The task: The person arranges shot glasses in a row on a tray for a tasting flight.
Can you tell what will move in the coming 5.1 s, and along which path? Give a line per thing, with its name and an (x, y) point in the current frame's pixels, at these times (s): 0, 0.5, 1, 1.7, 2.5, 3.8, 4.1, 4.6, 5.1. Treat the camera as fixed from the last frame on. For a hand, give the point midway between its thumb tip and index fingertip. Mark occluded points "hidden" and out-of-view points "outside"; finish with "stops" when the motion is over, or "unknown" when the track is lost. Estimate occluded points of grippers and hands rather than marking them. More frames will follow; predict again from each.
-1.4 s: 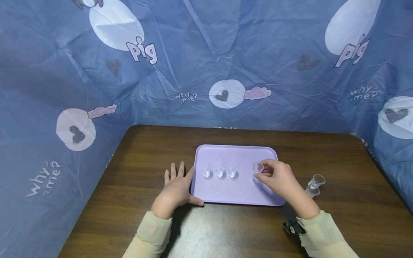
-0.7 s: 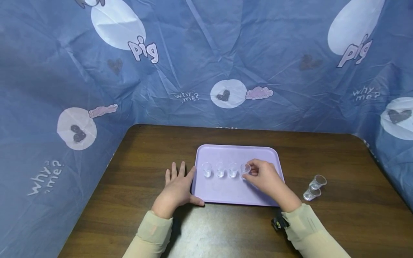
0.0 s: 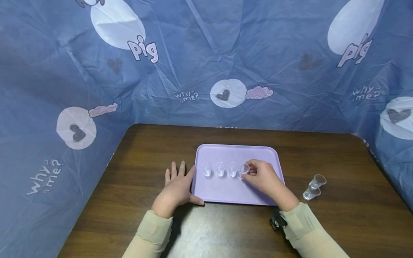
right hand: (240, 169) (244, 168) (260, 165) (283, 166) (305, 177) (303, 189) (304, 190) (304, 189) (299, 185)

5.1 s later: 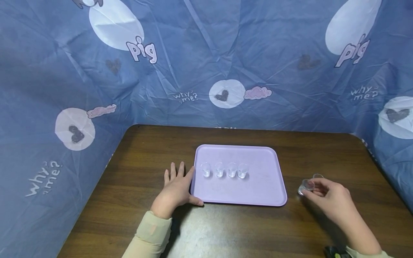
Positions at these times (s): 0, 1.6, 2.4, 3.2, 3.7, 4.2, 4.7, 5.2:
clear shot glass: (306, 187) (255, 171) stops
right hand: (298, 185) (250, 169) (250, 170) (265, 164) (286, 164) (302, 167) (313, 171) (307, 178)

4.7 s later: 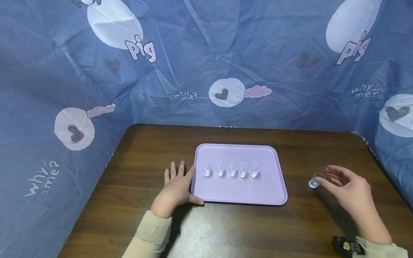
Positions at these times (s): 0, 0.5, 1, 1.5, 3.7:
clear shot glass: (316, 181) (316, 180) (316, 180) (309, 176) (267, 171)
right hand: (314, 170) (308, 177) (308, 178) (301, 173) (261, 170)

